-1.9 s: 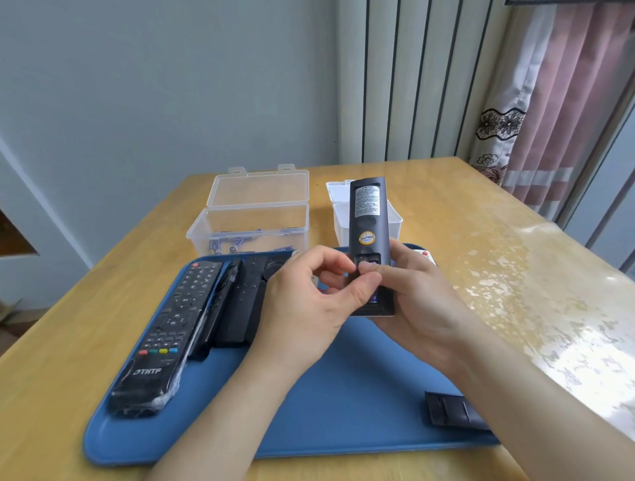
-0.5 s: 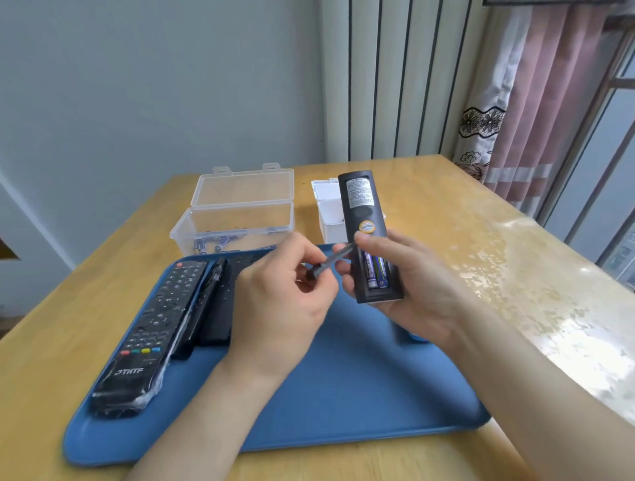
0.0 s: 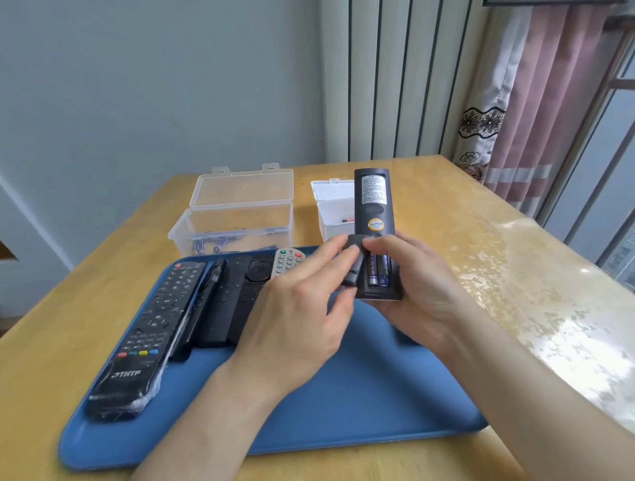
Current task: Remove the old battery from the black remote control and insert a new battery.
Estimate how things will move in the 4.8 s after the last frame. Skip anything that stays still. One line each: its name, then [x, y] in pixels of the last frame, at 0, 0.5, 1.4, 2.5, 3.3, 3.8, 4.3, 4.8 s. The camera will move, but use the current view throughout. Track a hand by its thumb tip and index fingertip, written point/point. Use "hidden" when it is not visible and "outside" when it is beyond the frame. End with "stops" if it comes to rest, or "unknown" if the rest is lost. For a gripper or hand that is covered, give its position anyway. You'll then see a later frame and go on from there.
rectangular remote with white face, orange buttons and dark back: [376, 234] [382, 229] [361, 235] [374, 281] [389, 295] [385, 292] [370, 268] [373, 340]
plain dark battery cover: [352, 261] [376, 268] [361, 274] hidden hidden hidden hidden hidden
rounded black remote with grey face: [284, 268] [284, 268] [284, 268] [284, 268] [284, 268] [288, 259] [288, 263] [318, 235]
white remote with green buttons: hidden hidden hidden [412, 290] [422, 287] [410, 269] [398, 251] [398, 251]
left hand: [352, 288]/[357, 243] [371, 295]/[372, 264] [362, 300]/[359, 267] [375, 330]/[367, 258] [407, 338]/[387, 298] [343, 290]/[345, 266] [290, 294]/[284, 274] [317, 254]/[318, 229]
right hand: [360, 245]/[342, 233] [403, 201]/[351, 219] [364, 220]/[335, 230] [404, 324]/[396, 248] [392, 299]/[384, 259] [365, 281]/[361, 255] [329, 313]/[329, 300] [337, 235]/[313, 234]

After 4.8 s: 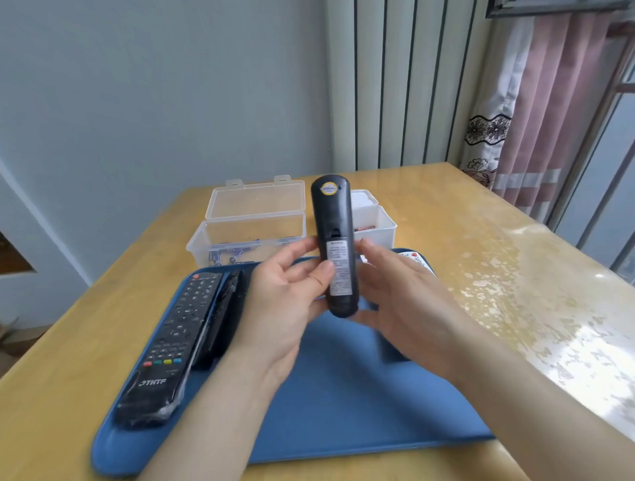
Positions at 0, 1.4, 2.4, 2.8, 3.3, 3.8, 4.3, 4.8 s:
rounded black remote with grey face: [335, 246] [394, 250] [402, 247] [381, 260] [362, 259] [361, 261] [354, 261] [358, 255]
black battery cover with white label: [339, 267] [385, 289] [355, 325] [352, 411] stops
purple battery: hidden hidden [410, 265] [393, 273] [371, 275] [369, 278] [362, 282] [364, 275]
purple battery: hidden hidden [400, 265] [381, 273] [360, 277] [359, 281] [353, 283] [363, 277]
left hand: [334, 264]/[334, 240] [384, 297]/[393, 233] [365, 310]/[384, 290] [363, 333]/[382, 333] [364, 291]/[362, 256] [370, 292]/[365, 257] [363, 290]/[362, 274] [349, 282]/[363, 262]
right hand: [353, 245]/[329, 244] [395, 278]/[353, 252] [386, 236]/[382, 243] [380, 242]/[360, 255] [371, 249]/[336, 251] [371, 254]/[338, 254] [360, 261]/[330, 261] [365, 253]/[336, 255]

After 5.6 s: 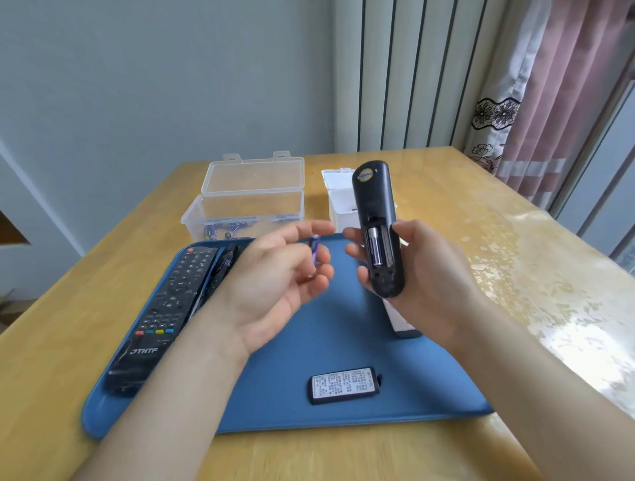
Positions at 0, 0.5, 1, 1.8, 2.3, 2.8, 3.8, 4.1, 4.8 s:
rounded black remote with grey face: [378, 228] [357, 238] [356, 238] [353, 244] [344, 248] [344, 249] [369, 269] [374, 270] [363, 276]
purple battery: [375, 247] [357, 258] [354, 259] [350, 262] [340, 266] [352, 261] [377, 251] [384, 253] [371, 245]
left hand: [310, 267]/[337, 231] [352, 262]/[346, 247] [354, 271]/[348, 249] [344, 274]/[353, 245] [345, 279]/[352, 232] [350, 280]/[363, 237] [402, 281]/[357, 300] [406, 282]/[364, 300] [378, 257]/[334, 240]
right hand: [388, 227]/[363, 219] [366, 237]/[340, 230] [364, 234]/[333, 233] [360, 241]/[332, 244] [349, 244]/[320, 246] [350, 245]/[325, 261] [376, 233]/[349, 246] [383, 233]/[359, 235] [368, 246]/[345, 240]

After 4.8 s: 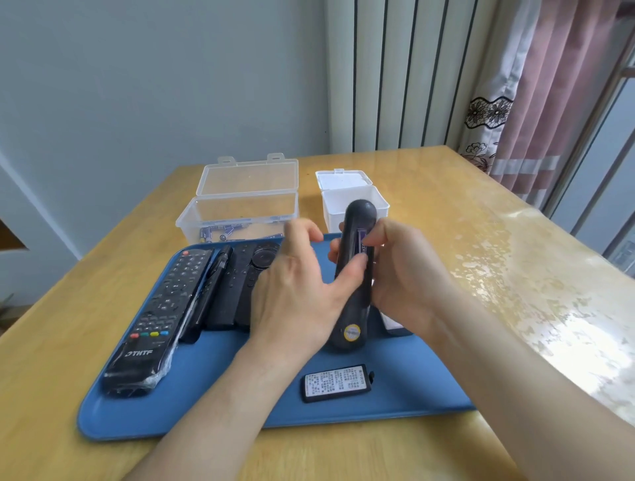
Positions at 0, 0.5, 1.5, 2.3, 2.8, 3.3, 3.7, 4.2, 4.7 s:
rounded black remote with grey face: [354, 276] [339, 290] [389, 206] [317, 251] [319, 258] [322, 254] [322, 255] [328, 255] [328, 255]
purple battery: [361, 245] [329, 264] hidden hidden hidden hidden hidden hidden hidden
left hand: [368, 256]/[324, 240] [352, 259]/[345, 235] [367, 163]/[377, 162] [245, 211]/[241, 231] [258, 215]/[245, 237] [297, 203]/[285, 226] [284, 211]/[288, 221] [248, 214]/[262, 221] [210, 208]/[225, 219]
right hand: [359, 246]/[335, 241] [341, 253]/[320, 244] [393, 170]/[377, 177] [305, 228]/[298, 222] [305, 234]/[297, 226] [312, 227]/[302, 222] [314, 227]/[304, 224] stops

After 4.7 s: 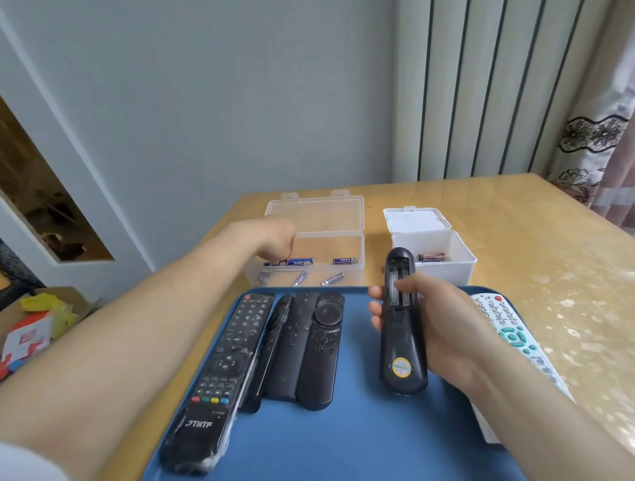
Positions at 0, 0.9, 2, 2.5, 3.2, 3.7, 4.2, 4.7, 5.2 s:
rounded black remote with grey face: [402, 320] [390, 279] [360, 246] [431, 361] [416, 355] [423, 349] [425, 354] [412, 365] [395, 378]
black and gold battery: hidden hidden [298, 223] [385, 332] [411, 317] [426, 341] [428, 340] [412, 326] [390, 335]
black and gold battery: hidden hidden [282, 239] [309, 270] [372, 344] [385, 349] [384, 351] [356, 325] [357, 320]
left hand: [273, 249]/[287, 261] [271, 287]/[278, 271] [313, 210]/[318, 206] [391, 310]/[392, 297] [425, 320]/[419, 313] [443, 353]/[433, 321] [426, 353]/[432, 323] [405, 343]/[396, 304] [390, 342]/[391, 283]
right hand: [390, 286]/[372, 280] [385, 252]/[375, 236] [349, 211]/[338, 216] [391, 311]/[394, 315] [417, 289]/[396, 293] [437, 280]/[405, 297] [434, 288]/[405, 298] [414, 293]/[388, 310] [375, 320]/[342, 310]

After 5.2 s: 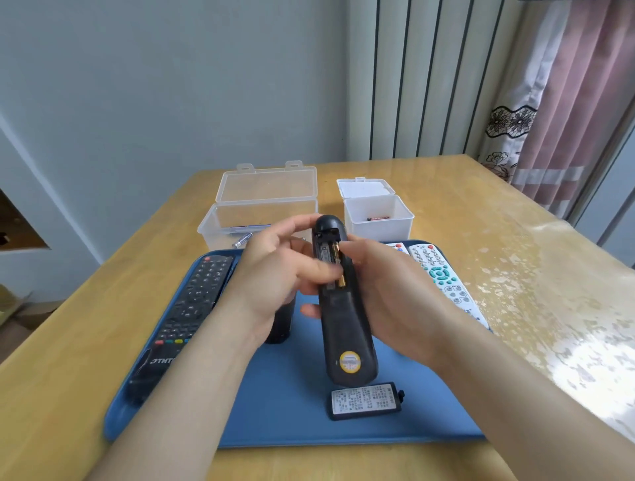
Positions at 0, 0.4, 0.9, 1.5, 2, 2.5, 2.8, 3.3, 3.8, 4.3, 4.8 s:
rounded black remote with grey face: [342, 300] [347, 301] [366, 286] [354, 286] [354, 287] [358, 287] [357, 291] [350, 290] [361, 285] [347, 289] [381, 287]
black and gold battery: [338, 265] [336, 257] [365, 251] [352, 253] [353, 252] [358, 253] [354, 264] [346, 261] [362, 257] [340, 246] [367, 248]
black and gold battery: [311, 258] [311, 255] [312, 252] [337, 259] [305, 233] [326, 234] [328, 238] [332, 245] [341, 247] [350, 248] [357, 250]
left hand: [338, 271]/[338, 223] [329, 235]/[325, 230] [323, 256]/[323, 223] [336, 233]/[336, 218] [294, 220]/[296, 214] [325, 241]/[330, 224] [328, 243]/[333, 245] [340, 245]/[336, 228] [346, 243]/[354, 226] [325, 241]/[325, 218] [366, 315]/[349, 312]
right hand: [325, 252]/[297, 247] [332, 267]/[300, 244] [345, 253]/[339, 232] [353, 246]/[327, 224] [349, 243]/[327, 226] [352, 243]/[333, 233] [346, 250]/[328, 236] [343, 245]/[318, 229] [352, 240]/[334, 231] [330, 251]/[318, 225] [355, 259]/[351, 228]

